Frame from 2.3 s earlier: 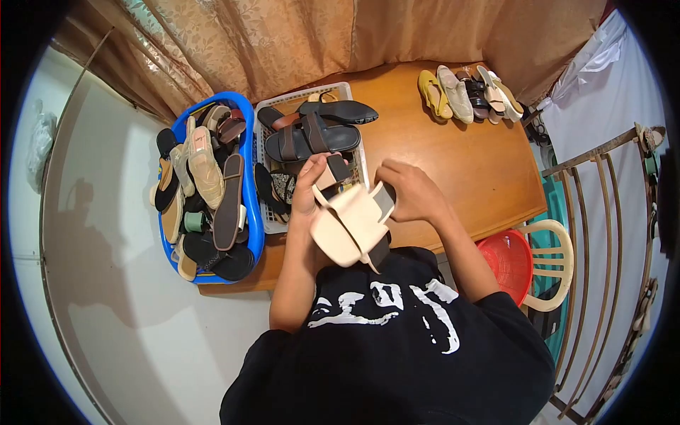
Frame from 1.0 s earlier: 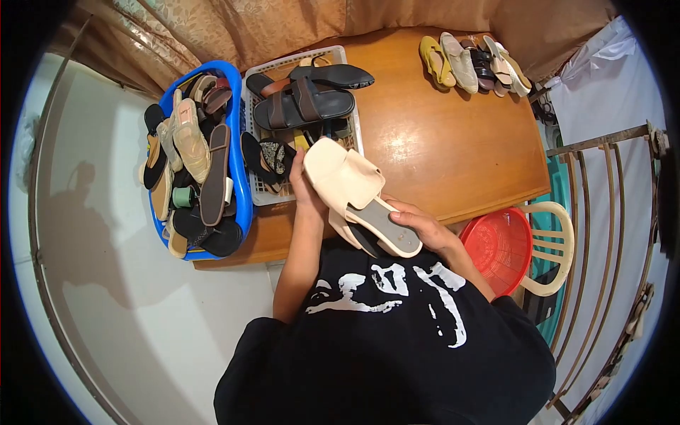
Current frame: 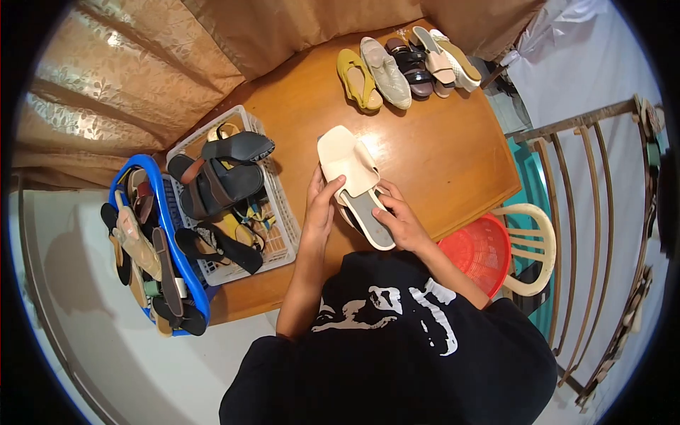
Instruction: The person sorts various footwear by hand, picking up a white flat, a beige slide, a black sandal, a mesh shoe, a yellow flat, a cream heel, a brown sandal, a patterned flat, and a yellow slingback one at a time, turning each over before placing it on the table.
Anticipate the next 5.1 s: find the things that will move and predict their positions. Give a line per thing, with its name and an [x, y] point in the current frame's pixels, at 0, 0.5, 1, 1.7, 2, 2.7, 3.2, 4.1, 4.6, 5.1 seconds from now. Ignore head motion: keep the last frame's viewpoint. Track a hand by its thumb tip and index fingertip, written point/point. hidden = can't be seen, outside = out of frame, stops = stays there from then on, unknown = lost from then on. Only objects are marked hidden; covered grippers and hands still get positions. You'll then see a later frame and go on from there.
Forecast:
cream heeled slide with grey insole: [355, 186] [329, 117] [329, 86] stops
cream heeled slide with dark insole: [346, 210] [346, 123] [344, 94] [345, 97] [345, 96] [321, 104] stops
black sandal with dark brown straps: [221, 190] [221, 190] [221, 190] [221, 190] [221, 190] [221, 190] [221, 190] [221, 190] [209, 192] [207, 226]
left hand: [342, 176]/[336, 157] [324, 109]/[321, 108] [325, 79]/[322, 78] [327, 79]/[312, 76] [329, 82]/[312, 84] [321, 225]/[318, 209] [272, 273]/[275, 258] [207, 242]/[213, 227] [218, 209]/[227, 199] [210, 245]/[210, 231]
right hand: [373, 213]/[370, 208] [345, 140]/[350, 131] [343, 108]/[347, 97] [341, 115]/[347, 105] [341, 125]/[352, 106] [335, 243]/[330, 212] [291, 285]/[284, 261] [244, 251]/[236, 230] [236, 206]/[223, 186] [231, 264]/[234, 241]

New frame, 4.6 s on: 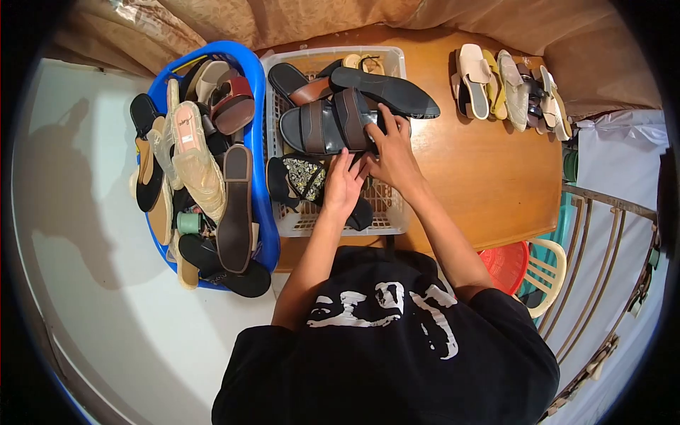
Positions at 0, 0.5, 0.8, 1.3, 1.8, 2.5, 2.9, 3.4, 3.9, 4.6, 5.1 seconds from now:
black sandal with dark brown straps: [336, 125] [333, 168] [329, 205] [323, 211] [331, 210] [331, 210] [331, 210] [331, 210] [330, 230] [364, 261] [447, 274]
black sandal with tan straps: [305, 90] [305, 90] [305, 90] [305, 90] [318, 104] [365, 137] [414, 203] [424, 220] [406, 243] [444, 265] [504, 270]
left hand: [345, 150]/[353, 142] [332, 193]/[325, 174] [338, 219]/[316, 200] [323, 228]/[299, 205] [312, 118]/[281, 100] [323, 170]/[309, 134] [357, 214]/[368, 212] [364, 237]/[352, 234] [336, 248]/[325, 226] [344, 280]/[365, 240] [411, 244]/[433, 239]
right hand: [373, 156]/[369, 128] [352, 224]/[368, 198] [359, 248]/[364, 234] [361, 221]/[360, 214] [357, 157]/[356, 145] [410, 178]/[408, 160] [476, 193]/[457, 181] [434, 228]/[400, 220] [423, 240]/[388, 229] [454, 270]/[431, 253] [495, 283]/[522, 259]

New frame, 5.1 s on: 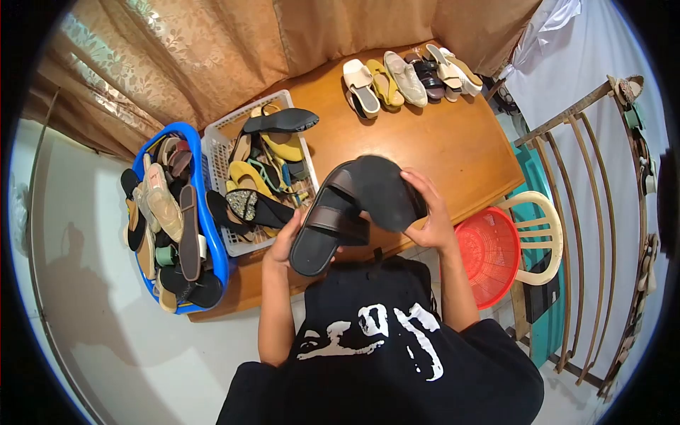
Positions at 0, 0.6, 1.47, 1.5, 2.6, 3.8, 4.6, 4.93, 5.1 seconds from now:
black sandal with dark brown straps: [327, 218] [378, 207] [408, 156] [404, 158] [378, 118] hidden hidden hidden hidden
black sandal with tan straps: [385, 193] [448, 164] [423, 169] [420, 166] [361, 137] [335, 101] stops
left hand: [294, 207]/[329, 207] [358, 178]/[382, 179] [401, 196]/[402, 161] [400, 195]/[400, 160] [343, 122]/[342, 125] [322, 88]/[307, 95] [367, 180]/[356, 172] [341, 210]/[332, 198] [318, 221]/[308, 210]
right hand: [403, 220]/[403, 176] [470, 188]/[444, 163] [449, 176]/[423, 160] [447, 171]/[423, 154] [376, 159]/[374, 152] [342, 121]/[350, 131] [373, 185]/[367, 180] [355, 205]/[348, 199] [337, 217]/[331, 212]

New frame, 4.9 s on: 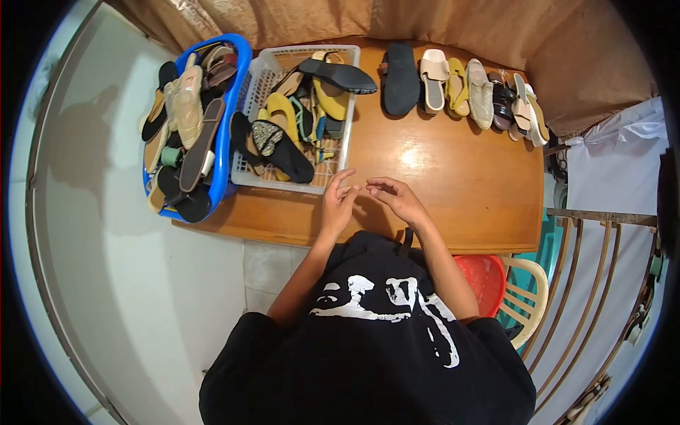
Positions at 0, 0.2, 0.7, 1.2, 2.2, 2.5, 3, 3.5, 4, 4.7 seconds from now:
black mule with gold pattern: [282, 151] [282, 151] [281, 150] [283, 148] [283, 127] [285, 126] [296, 127] [314, 126] [329, 143] [324, 145]
black pointed slingback flat: [338, 75] [338, 75] [338, 75] [338, 75] [338, 75] [338, 75] [353, 131] [325, 177] [313, 193] [311, 191]
left hand: [357, 189]/[354, 173] [329, 189]/[325, 174] [257, 167]/[256, 157] [259, 158]/[259, 152] [275, 141]/[280, 115] [286, 126]/[280, 110] [288, 140]/[283, 113] [294, 153]/[294, 119] [288, 137]/[328, 137] [277, 134]/[327, 134]
right hand: [372, 191]/[368, 182] [349, 194]/[346, 185] [301, 188]/[304, 174] [296, 171]/[300, 158] [305, 106]/[325, 87] [323, 80]/[342, 67] [338, 127]/[360, 108] [311, 211]/[336, 168] [316, 218]/[334, 168] [308, 219]/[323, 171]

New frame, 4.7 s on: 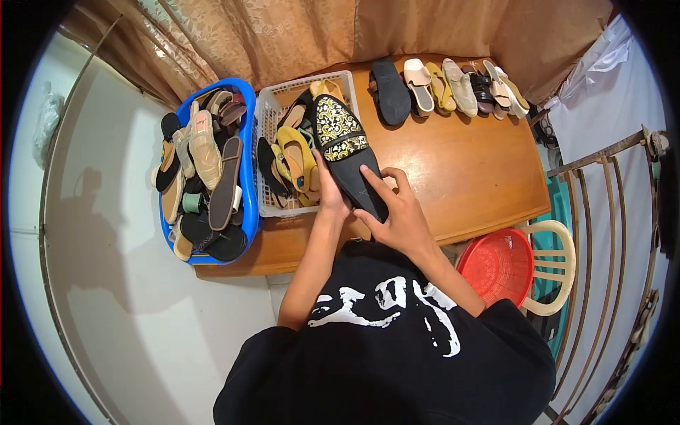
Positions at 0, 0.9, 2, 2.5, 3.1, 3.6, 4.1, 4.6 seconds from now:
black mule with gold pattern: [350, 157] [417, 157] [414, 193] [485, 173] [522, 159] [529, 148] stops
black pointed slingback flat: [350, 199] [404, 204] [410, 235] [480, 205] [520, 185] [528, 172] [529, 168] hidden
left hand: [310, 151]/[353, 145] [402, 140]/[421, 145] [412, 163]/[405, 155] [474, 151]/[471, 149] [514, 145]/[504, 139] [522, 136]/[509, 127] [515, 142]/[501, 133] [476, 173]/[474, 166]
right hand: [361, 216]/[367, 168] [423, 204]/[435, 163] [422, 230]/[424, 221] [497, 209]/[497, 201] [532, 184]/[529, 187] [539, 170]/[536, 173] [541, 175]/[539, 180] [494, 168]/[498, 162]

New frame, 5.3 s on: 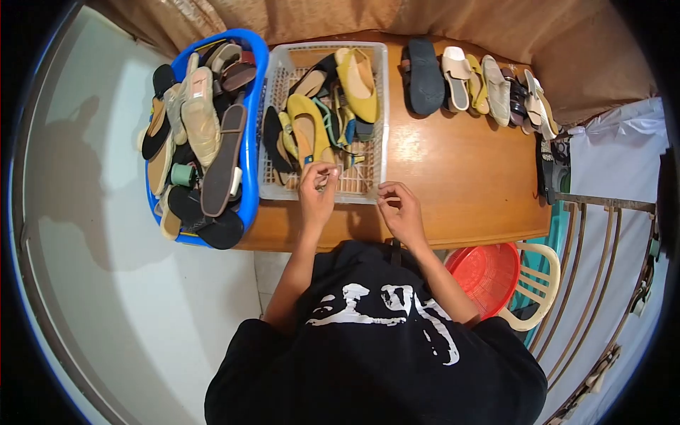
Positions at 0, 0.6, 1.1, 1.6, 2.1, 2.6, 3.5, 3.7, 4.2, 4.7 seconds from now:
yellow slingback flat: [308, 131] [306, 129] [330, 140] [375, 119] [385, 105] [414, 122] [442, 221] [423, 203] [455, 217] [477, 179]
yellow pointed flat: [357, 84] [357, 84] [357, 84] [357, 84] [354, 78] [337, 112] [389, 165] [407, 152] [466, 158] [477, 120]
left hand: [335, 172]/[333, 169] [311, 176]/[302, 156] [311, 166]/[307, 154] [356, 123]/[354, 121] [364, 108]/[361, 108] [306, 122]/[306, 107] [365, 132]/[413, 127] [369, 99]/[400, 93] [451, 102]/[485, 131] [452, 125]/[480, 124]
right hand: [381, 201]/[382, 192] [311, 153]/[331, 143] [345, 163]/[345, 155] [376, 136]/[383, 134] [392, 117]/[390, 120] [438, 137]/[443, 118] [459, 286]/[473, 215] [442, 282]/[466, 224] [444, 292]/[452, 262] [476, 235]/[498, 193]

